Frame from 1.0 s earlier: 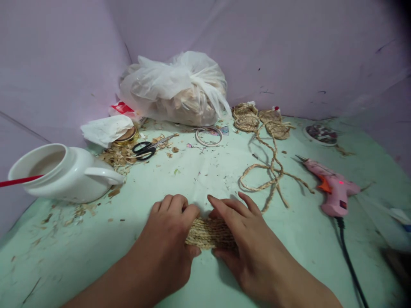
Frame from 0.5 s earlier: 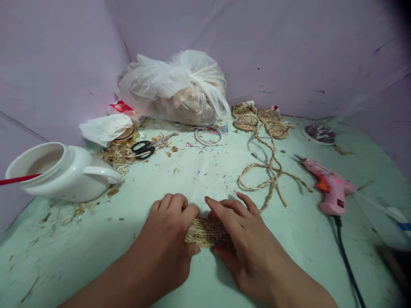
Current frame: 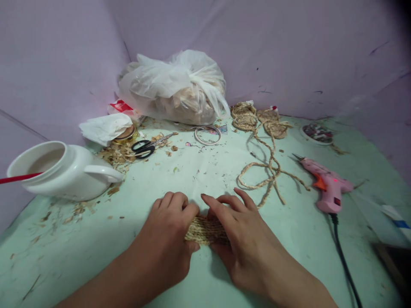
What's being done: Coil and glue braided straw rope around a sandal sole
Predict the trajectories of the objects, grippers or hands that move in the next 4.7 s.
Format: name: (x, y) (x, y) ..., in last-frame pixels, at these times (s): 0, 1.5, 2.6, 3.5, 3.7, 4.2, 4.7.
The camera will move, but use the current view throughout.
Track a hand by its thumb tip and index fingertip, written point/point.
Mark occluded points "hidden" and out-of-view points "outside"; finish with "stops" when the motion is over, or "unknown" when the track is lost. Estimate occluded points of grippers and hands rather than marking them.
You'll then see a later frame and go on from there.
coiled straw sandal sole: (205, 230) (216, 231) (213, 233) (219, 234) stops
braided straw rope: (268, 175) (276, 177) (277, 181) (279, 180) (278, 178) (278, 178) (274, 176)
left hand: (187, 240)/(196, 226) (198, 238)/(210, 226) (201, 242)/(207, 233) (203, 246)/(209, 238) (202, 244)/(209, 236) (204, 242)/(209, 234) (204, 242)/(211, 234)
right hand: (220, 239)/(201, 200) (249, 216)/(231, 216) (219, 245)/(212, 224) (247, 242)/(259, 207) (251, 255)/(256, 225) (240, 250)/(243, 213) (250, 221)/(232, 218)

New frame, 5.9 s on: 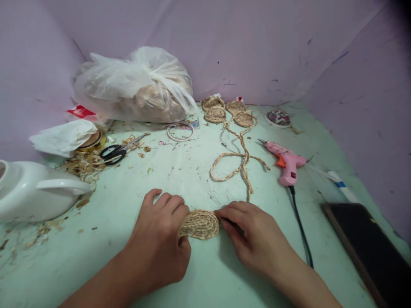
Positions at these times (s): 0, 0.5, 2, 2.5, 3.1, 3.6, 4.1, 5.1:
coiled straw sandal sole: (195, 225) (194, 225) (188, 222) (190, 220) (192, 218) (191, 221) (185, 228) (193, 231)
braided straw rope: (241, 166) (241, 165) (236, 167) (234, 169) (235, 169) (239, 170) (244, 177) (242, 173)
left hand: (181, 233)/(190, 223) (182, 234)/(190, 224) (183, 235)/(184, 236) (184, 235)/(184, 236) (183, 234)/(181, 234) (183, 235)/(188, 231) (165, 210)/(173, 190) (152, 193)/(148, 206)
right hand: (226, 222)/(213, 222) (214, 232)/(206, 201) (205, 234)/(193, 245) (203, 231)/(194, 244) (202, 232)/(193, 244) (201, 234)/(193, 247) (205, 235)/(198, 246) (242, 208)/(234, 221)

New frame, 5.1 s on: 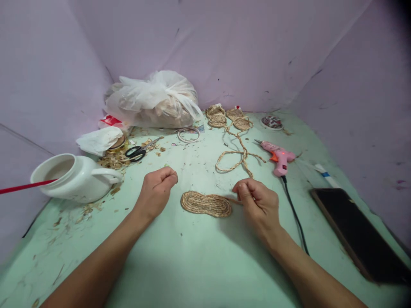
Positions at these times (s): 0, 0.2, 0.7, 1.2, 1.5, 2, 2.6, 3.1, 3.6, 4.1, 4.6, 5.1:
coiled straw sandal sole: (206, 204) (206, 204) (206, 204) (203, 203) (205, 202) (200, 196) (203, 193) stops
pink hot glue gun: (280, 157) (280, 157) (280, 157) (280, 157) (280, 157) (280, 157) (301, 150) (291, 192) (274, 196) stops
left hand: (175, 177)/(172, 187) (180, 188)/(180, 188) (200, 212)/(207, 198) (196, 211)/(201, 201) (196, 208)/(203, 201) (194, 203)/(199, 191) (193, 199)/(200, 186) stops
right hand: (242, 185)/(237, 196) (237, 189)/(247, 211) (210, 213)/(209, 183) (240, 196)/(231, 193) (237, 197)/(231, 201) (291, 172)/(292, 169) (289, 156)/(291, 159) (304, 203)/(276, 208) (284, 207)/(265, 215) (285, 206)/(268, 217) (281, 204)/(266, 217) (283, 204)/(270, 218)

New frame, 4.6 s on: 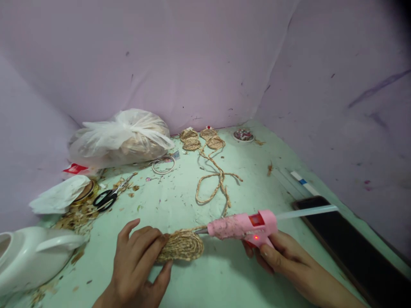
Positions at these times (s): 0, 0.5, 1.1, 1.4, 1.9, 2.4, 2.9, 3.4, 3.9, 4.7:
coiled straw sandal sole: (179, 246) (176, 244) (171, 241) (171, 240) (172, 241) (172, 241) (172, 240) (172, 240) (173, 238) (174, 236)
left hand: (164, 252)/(167, 242) (162, 252)/(166, 241) (160, 250)/(163, 236) (161, 251)/(163, 237) (163, 249)/(166, 237) (164, 249)/(166, 235) (167, 249)/(166, 235) (169, 249)/(168, 235) (170, 247)/(169, 235) (172, 245)/(169, 233)
right hand: (257, 245)/(249, 258) (258, 245)/(252, 260) (258, 246)/(253, 260) (258, 248)/(254, 262) (261, 246)/(264, 264) (259, 242)/(244, 248) (255, 244)/(243, 252) (254, 245)/(243, 253) (252, 244)/(244, 253) (250, 245)/(250, 259)

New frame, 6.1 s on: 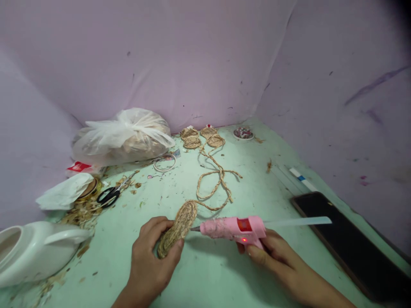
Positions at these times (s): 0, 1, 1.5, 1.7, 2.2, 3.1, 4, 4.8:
coiled straw sandal sole: (179, 228) (179, 236) (184, 241) (182, 240) (177, 235) stops
braided straw rope: (219, 182) (212, 180) (215, 179) (215, 180) (220, 180) (220, 180) (215, 187) (213, 189)
pink hot glue gun: (239, 230) (258, 161) stops
small straw sandal with red ornament: (213, 137) (213, 137) (213, 137) (213, 137) (213, 137) (213, 137) (213, 143) (214, 145)
left hand: (177, 236)/(173, 228) (171, 245)/(171, 234) (173, 249)/(175, 240) (172, 248)/(173, 238) (169, 242)/(169, 233) (167, 242)/(166, 232) (170, 238)/(167, 230) (173, 241)/(170, 232)
right hand: (245, 245)/(244, 257) (216, 207)/(203, 204) (210, 211)/(206, 218) (212, 213)/(206, 220) (217, 220)/(215, 225) (215, 230)/(210, 235) (198, 233)/(188, 236) (191, 236)/(200, 219)

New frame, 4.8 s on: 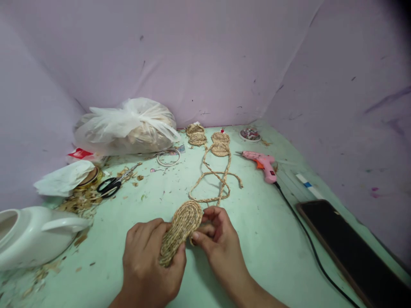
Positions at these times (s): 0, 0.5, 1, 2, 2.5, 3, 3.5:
coiled straw sandal sole: (180, 231) (180, 232) (168, 224) (179, 238) (183, 244) (183, 237) (184, 239)
braided straw rope: (220, 187) (219, 187) (216, 185) (216, 189) (214, 190) stops
left hand: (175, 238)/(173, 228) (175, 239)/(173, 230) (165, 231)/(162, 224) (147, 232)/(164, 211) (174, 258)/(181, 236) (182, 255)/(186, 253) (183, 251)/(185, 253)
right hand: (195, 234)/(204, 217) (195, 240)/(200, 238) (233, 232)/(206, 216) (201, 260)/(189, 250) (195, 249)/(184, 239) (192, 248)/(179, 249) (191, 245)/(178, 247)

